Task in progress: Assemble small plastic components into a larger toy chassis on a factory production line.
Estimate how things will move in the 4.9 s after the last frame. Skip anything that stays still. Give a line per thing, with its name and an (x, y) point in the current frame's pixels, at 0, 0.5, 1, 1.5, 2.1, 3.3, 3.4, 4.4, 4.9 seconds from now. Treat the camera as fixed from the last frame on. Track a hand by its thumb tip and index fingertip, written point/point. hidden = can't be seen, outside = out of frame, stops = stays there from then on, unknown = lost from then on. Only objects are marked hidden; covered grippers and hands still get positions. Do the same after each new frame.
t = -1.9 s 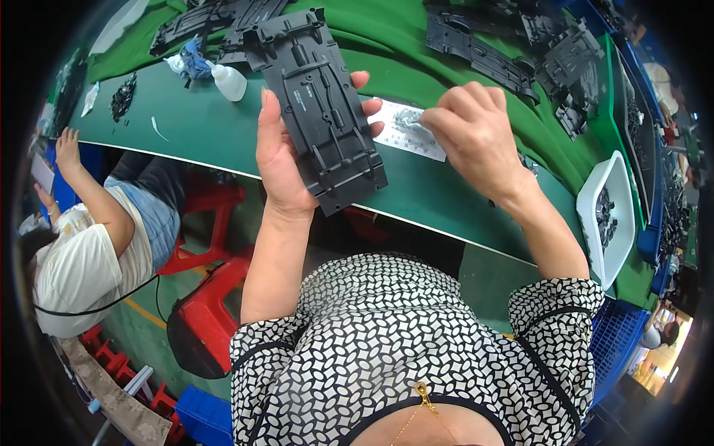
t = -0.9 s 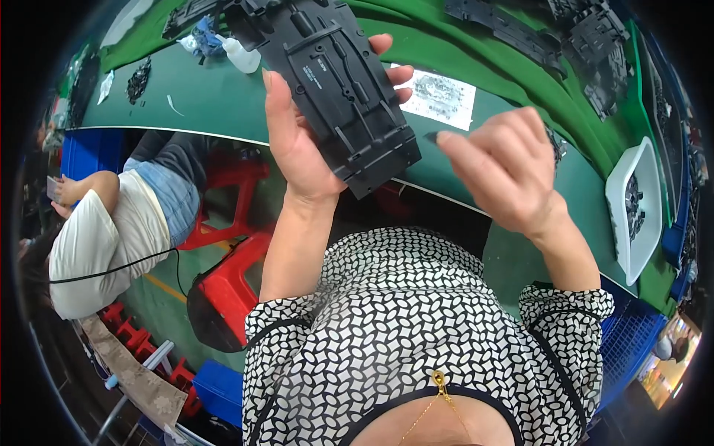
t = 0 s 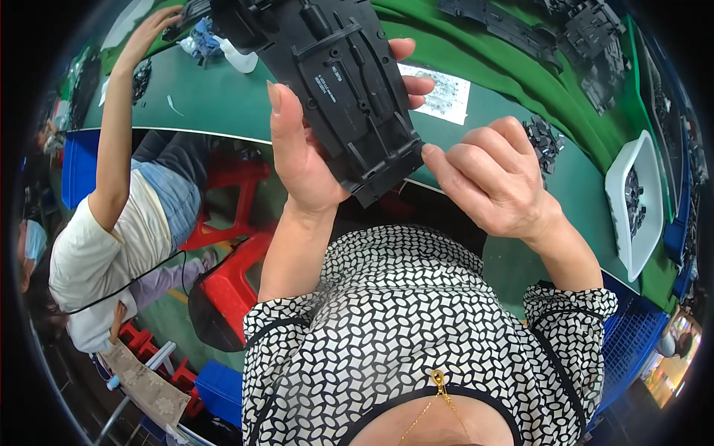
black plastic toy chassis: (329, 100) (328, 109) (338, 146) (337, 127) (319, 79) (335, 82) (335, 81) hidden (339, 79)
small black plastic tab: (421, 147) (432, 151) (448, 174) (441, 177) hidden hidden hidden hidden hidden
small black plastic tab: hidden hidden hidden hidden (511, 166) (480, 100) (472, 98) (437, 86) (443, 80)
right hand: (454, 180)/(438, 155) (466, 173)/(466, 157) (444, 181)/(432, 200) (435, 190)/(426, 201) (521, 178)/(524, 167) (492, 107)/(489, 102) (487, 104)/(484, 98) (456, 95)/(451, 88) (456, 85)/(455, 81)

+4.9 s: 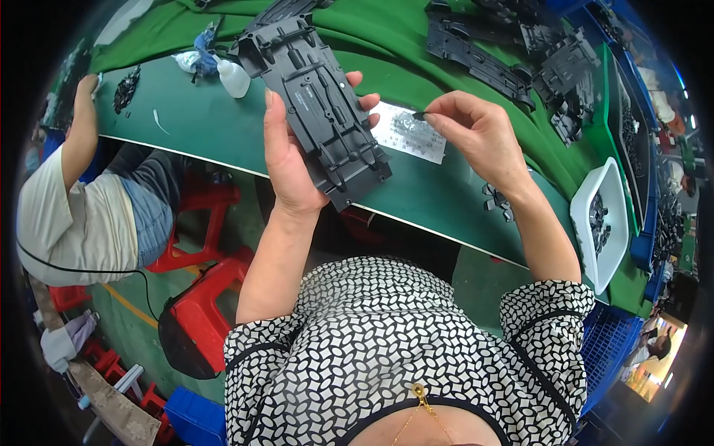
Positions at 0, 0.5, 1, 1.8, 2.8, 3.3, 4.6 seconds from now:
black plastic toy chassis: (321, 111) (321, 112) (321, 112) (322, 113) (358, 122) (379, 128) (323, 78)
small black plastic tab: (419, 116) (412, 124) (416, 123) (451, 114) (368, 210) (369, 210) hidden
right hand: (431, 121)/(431, 117) (425, 127)/(426, 123) (437, 135)/(431, 125) (462, 118)/(456, 118) (401, 226)/(385, 209) (405, 230)/(388, 210) (434, 235)/(424, 246)

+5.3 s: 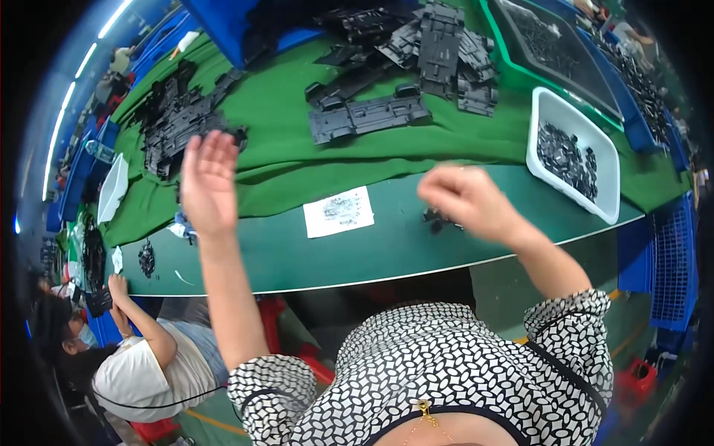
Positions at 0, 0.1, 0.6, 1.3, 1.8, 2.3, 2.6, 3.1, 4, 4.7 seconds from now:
black plastic toy chassis: (368, 115) (368, 115) (359, 109) (313, 137) (348, 234) (416, 274) (273, 268) (276, 254) (287, 245) (290, 240)
small black plastic tab: hidden hidden hidden hidden hidden hidden (454, 176) (453, 172) (374, 208) (362, 202)
left hand: (187, 154)/(199, 138) (214, 169)/(227, 150) (248, 195)/(262, 177) (255, 188)/(290, 164) (258, 197)/(321, 181) (393, 332)/(423, 287) (237, 291)/(289, 230) (234, 257)/(265, 216) (241, 241)/(289, 208) (249, 239)/(282, 207)
right hand: (426, 197)/(425, 196) (426, 143)/(423, 136) (419, 114)/(414, 108) (386, 145)/(377, 162) (425, 213)/(406, 211) (398, 214)/(401, 224) (461, 157)/(457, 154) (465, 182)/(457, 172) (380, 203)/(379, 200) (370, 195)/(366, 197)

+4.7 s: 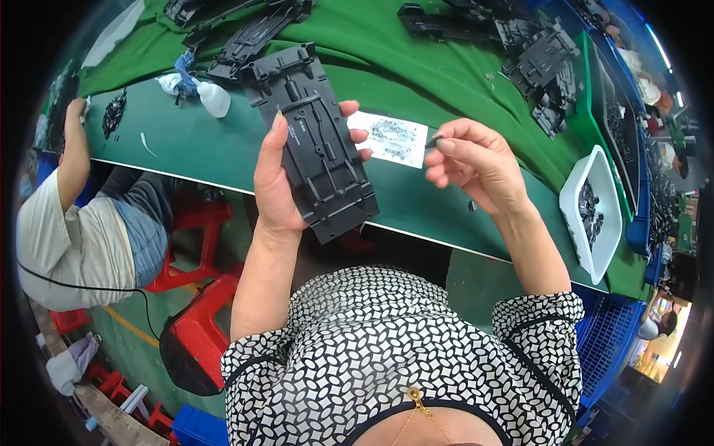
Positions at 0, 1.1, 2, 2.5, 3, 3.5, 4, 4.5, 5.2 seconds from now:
black plastic toy chassis: (314, 143) (313, 146) (306, 144) (309, 144) (310, 145) (317, 154) (323, 157) (332, 160) (326, 185)
small black plastic tab: (432, 143) (401, 134) (391, 129) (401, 130) (407, 130) (391, 195) (388, 199) (389, 201) (414, 211)
left hand: (276, 119)/(331, 101) (271, 116)/(334, 98) (265, 113)/(333, 97) (266, 115)/(333, 97) (249, 116)/(329, 96) (229, 128)/(330, 87) (225, 137)/(342, 88) (232, 144)/(355, 89) (216, 274)/(394, 127)
right hand: (447, 141)/(437, 140) (418, 139)/(415, 131) (407, 135)/(406, 128) (413, 138)/(413, 132) (423, 137)/(422, 131) (423, 215)/(410, 196) (418, 219)/(406, 203) (415, 221)/(410, 209) (414, 218)/(403, 242)

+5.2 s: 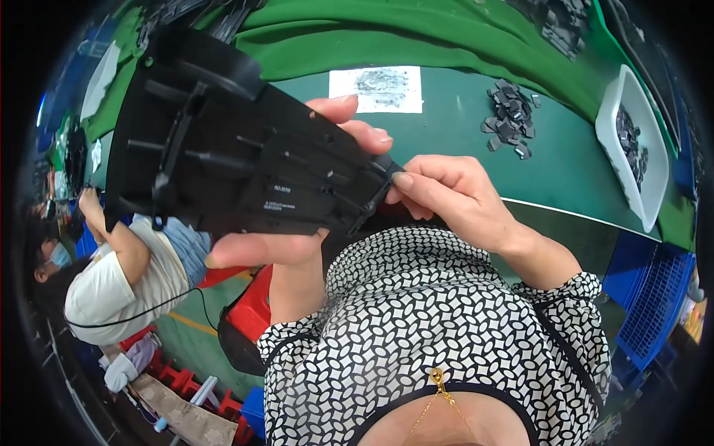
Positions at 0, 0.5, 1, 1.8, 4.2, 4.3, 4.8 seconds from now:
black plastic toy chassis: (279, 169) (271, 155) (269, 132) (278, 119) stops
small black plastic tab: (537, 100) (537, 100) (519, 105) (424, 93) (388, 84) (384, 89) (382, 89)
left hand: (192, 273)/(320, 92) (183, 221)/(279, 87) (209, 142)/(244, 84) (215, 129)/(272, 73) (217, 121)/(281, 69) unknown
right hand: (404, 177)/(400, 204) (402, 194)/(396, 205) (523, 112)/(520, 99) (441, 90)/(442, 85) (410, 85)/(410, 79) (407, 86)/(408, 81) (404, 85)/(404, 79)

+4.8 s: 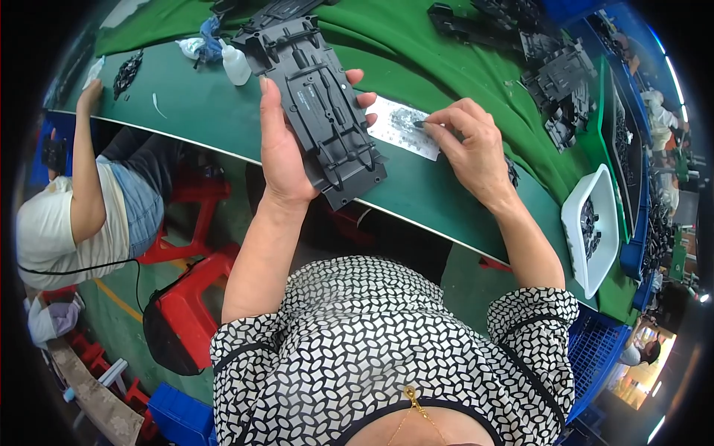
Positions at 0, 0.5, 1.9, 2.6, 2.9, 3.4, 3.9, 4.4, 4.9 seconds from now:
black plastic toy chassis: (320, 111) (337, 112) (358, 124) (393, 109) (370, 88) hidden hidden hidden hidden
black plastic toy chassis: (558, 76) (558, 76) (558, 76) (558, 76) (558, 76) (558, 76) (558, 76) (581, 64) (551, 182)
small black plastic tab: (418, 124) (400, 178) (364, 206) (400, 203) (394, 202) hidden hidden hidden hidden
left hand: (257, 82)/(338, 65) (274, 75)/(356, 62) (302, 70)/(360, 55) (376, 120)/(402, 57) (313, 73)/(388, 52) outside outside (316, 19)/(333, 13) (436, 68)/(464, 111)
right hand: (431, 128)/(433, 123) (422, 188)/(420, 174) (416, 215)/(410, 198) (397, 202)/(390, 225) (405, 211)/(394, 231) (450, 226)/(436, 230) (563, 98)/(566, 94) (554, 71)/(560, 75) (543, 145)/(531, 131)

